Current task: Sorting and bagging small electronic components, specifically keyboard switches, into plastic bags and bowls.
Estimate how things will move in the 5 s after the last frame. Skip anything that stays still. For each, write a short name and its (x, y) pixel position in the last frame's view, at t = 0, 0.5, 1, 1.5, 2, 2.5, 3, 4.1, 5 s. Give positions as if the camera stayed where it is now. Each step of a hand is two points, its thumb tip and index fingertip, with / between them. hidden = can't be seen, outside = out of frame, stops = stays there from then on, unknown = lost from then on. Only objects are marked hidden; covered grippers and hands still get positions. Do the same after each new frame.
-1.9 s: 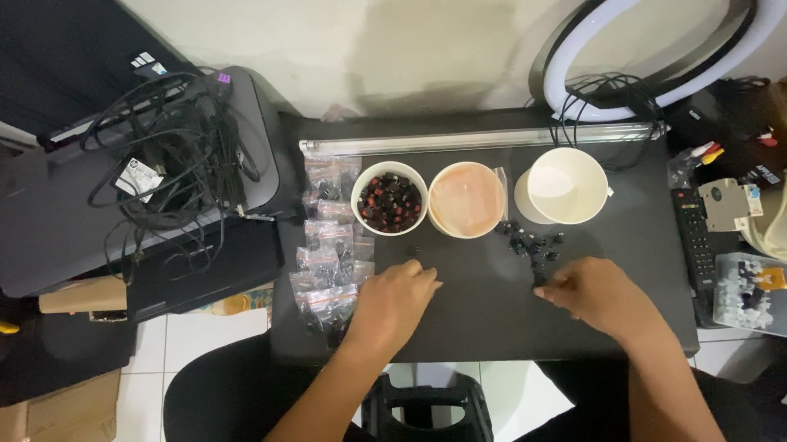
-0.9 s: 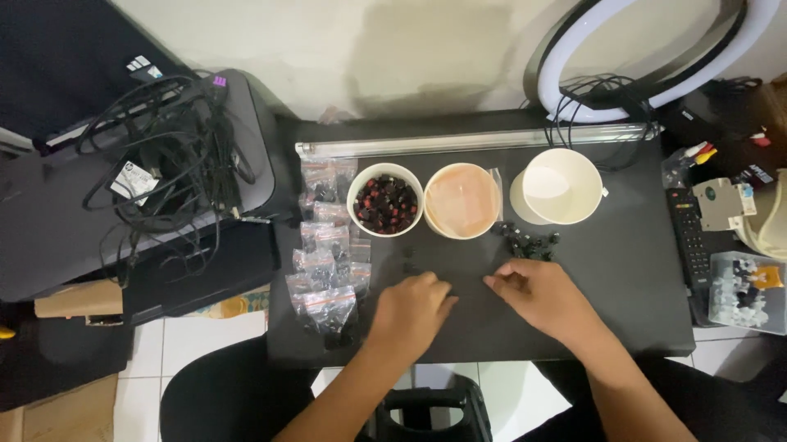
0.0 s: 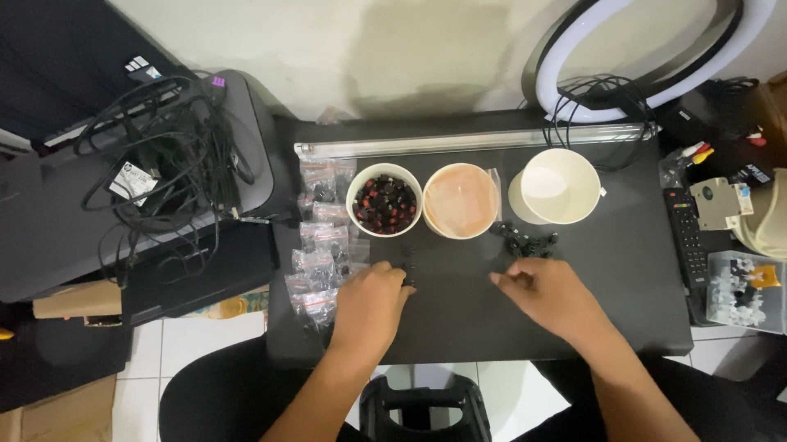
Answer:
small black keyboard switch: hidden hidden (504, 246) (489, 263) (465, 289) (461, 288) hidden (406, 295) hidden
left hand: (409, 293)/(399, 291) (446, 314)/(427, 321) (448, 318)/(428, 326) (451, 299)/(430, 305) (468, 310)/(454, 301) (475, 302)/(459, 276) (423, 321)/(408, 325) (405, 307)/(392, 310) (426, 310)/(416, 300)
right hand: (500, 277)/(507, 287) (522, 256)/(528, 247) (513, 256)/(524, 243) (490, 274)/(490, 265) (487, 269)/(483, 271) (498, 264)/(496, 275) (493, 267)/(488, 269) (499, 262)/(496, 266) (495, 252)/(494, 241)

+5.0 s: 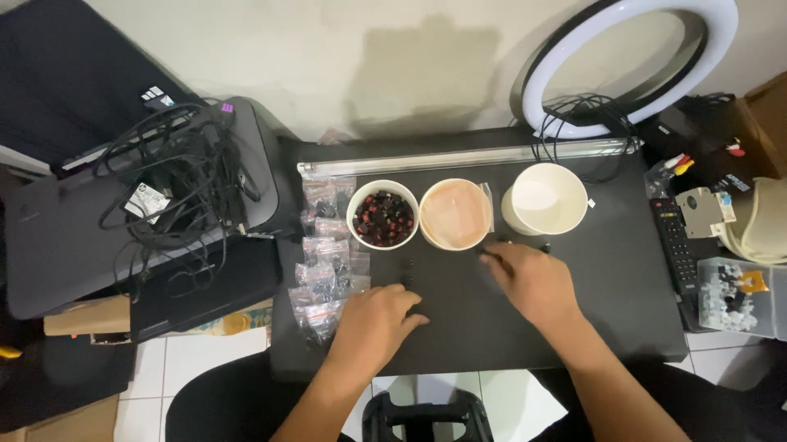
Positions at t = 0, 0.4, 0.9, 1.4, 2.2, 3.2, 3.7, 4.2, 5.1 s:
small black keyboard switch: (487, 249) (465, 295) (456, 305) (420, 327) (403, 321) hidden hidden hidden hidden
small black keyboard switch: hidden (458, 267) (458, 267) (458, 267) (458, 267) (451, 267) (433, 267) (424, 259) (422, 260)
small black keyboard switch: hidden hidden hidden hidden hidden hidden hidden (497, 242) (447, 276)
left hand: (425, 318)/(415, 309) (429, 321)/(421, 304) (450, 322)/(450, 306) (411, 333)/(404, 339) (400, 332)/(391, 330) (444, 285)/(444, 276) (430, 269)/(430, 268) (421, 266)/(419, 261) (424, 287)/(423, 274)
right hand: (489, 261)/(488, 251) (466, 311)/(467, 292) (483, 300)/(484, 292) (483, 290)/(491, 287) (474, 286)/(480, 274) (505, 263)/(504, 251) (507, 251)/(513, 240) (505, 245)/(507, 241) (455, 288)/(458, 277)

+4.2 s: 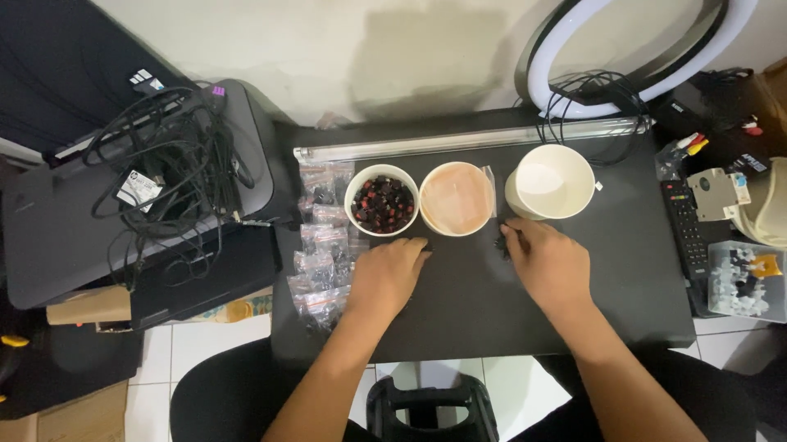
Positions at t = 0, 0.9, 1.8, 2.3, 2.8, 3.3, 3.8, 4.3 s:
small black keyboard switch: (503, 230) (451, 264) (427, 267) stops
small black keyboard switch: hidden hidden hidden hidden hidden (490, 259) (462, 271) (470, 279)
left hand: (424, 255)/(423, 250) (427, 276)/(426, 263) (427, 277)/(424, 266) (424, 275)/(421, 264) (425, 279)/(422, 265) (421, 284)/(417, 268) (430, 294)/(425, 277) (467, 288)/(465, 276)
right hand: (511, 233)/(514, 228) (459, 277)/(462, 265) (483, 263)/(491, 256) (495, 253)/(502, 246) (532, 241)/(535, 237) (492, 268)/(492, 253) (464, 279)/(464, 272) (500, 259)/(495, 255)

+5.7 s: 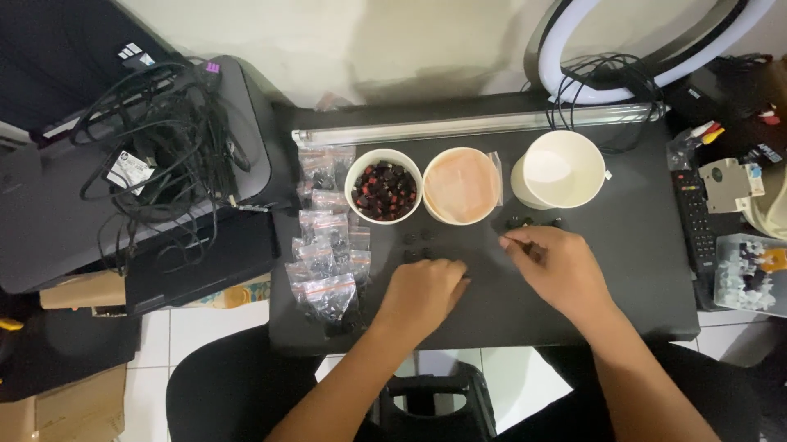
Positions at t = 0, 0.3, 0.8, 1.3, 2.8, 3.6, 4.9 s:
small black keyboard switch: hidden hidden hidden hidden hidden (538, 227) (471, 272)
left hand: (461, 282)/(461, 274) (419, 280)/(422, 268) (424, 278)/(427, 267) (422, 278)/(423, 267) (406, 308)/(389, 311) (435, 314)/(421, 295) (457, 285)/(456, 283)
right hand: (508, 243)/(508, 239) (510, 243)/(513, 239) (508, 243)/(508, 238) (510, 244)/(513, 239) (507, 247)/(508, 242) (545, 230)/(546, 228) (489, 267)/(490, 261)

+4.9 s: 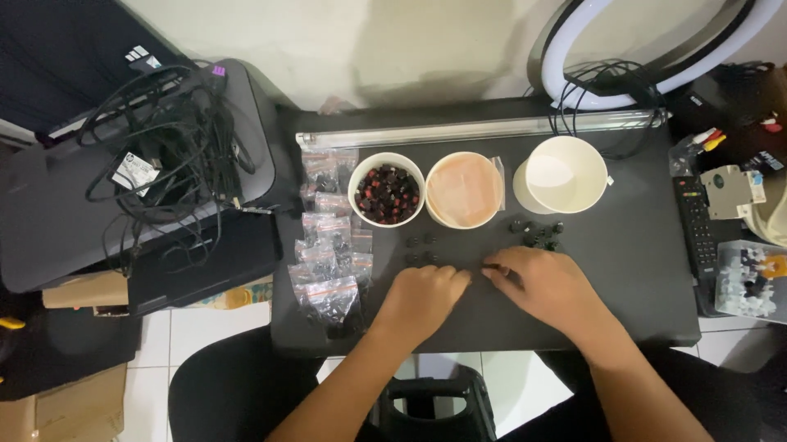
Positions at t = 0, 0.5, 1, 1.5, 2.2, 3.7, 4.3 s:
small black keyboard switch: (472, 276) (430, 279) (425, 289) (426, 288) hidden (429, 285) (429, 285)
small black keyboard switch: hidden hidden hidden hidden (485, 258) (421, 303) (423, 306)
left hand: (458, 289)/(456, 287) (435, 287)/(431, 276) (426, 299)/(428, 285) (427, 298)/(427, 284) (441, 301)/(438, 290) (427, 311)/(424, 304) (431, 311)/(427, 303)
right hand: (490, 272)/(491, 266) (495, 272)/(496, 265) (492, 272)/(492, 267) (494, 270)/(494, 266) (493, 266)/(498, 257) (503, 254)/(509, 253) (505, 258)/(509, 254)

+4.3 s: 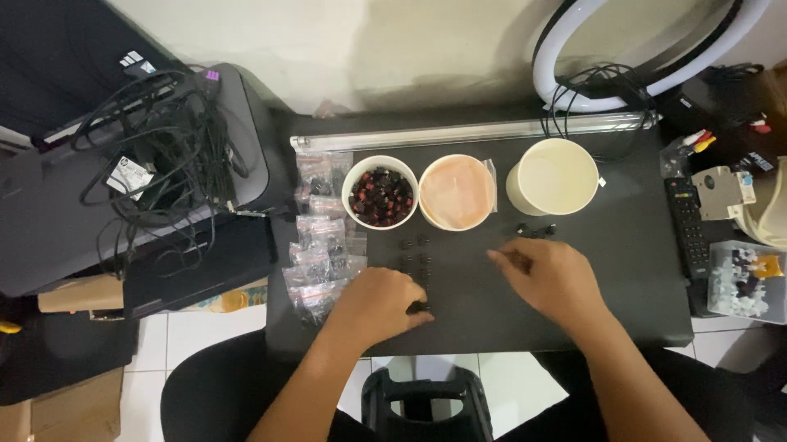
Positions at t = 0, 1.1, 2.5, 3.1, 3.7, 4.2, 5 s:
small black keyboard switch: hidden (526, 229) (461, 257) (442, 243) stops
small black keyboard switch: hidden hidden hidden hidden (522, 238) (523, 243) (477, 267)
left hand: (426, 312)/(422, 304) (434, 320)/(429, 299) (456, 272)/(451, 262) (440, 250)/(436, 245) (438, 248)/(436, 242) (445, 262)/(441, 252) (471, 275)/(470, 270)
right hand: (500, 259)/(504, 256) (539, 242)/(546, 237) (501, 264)/(503, 253) (499, 264)/(499, 255) (529, 248)/(531, 236) (530, 254)/(534, 243) (512, 259)/(509, 241)

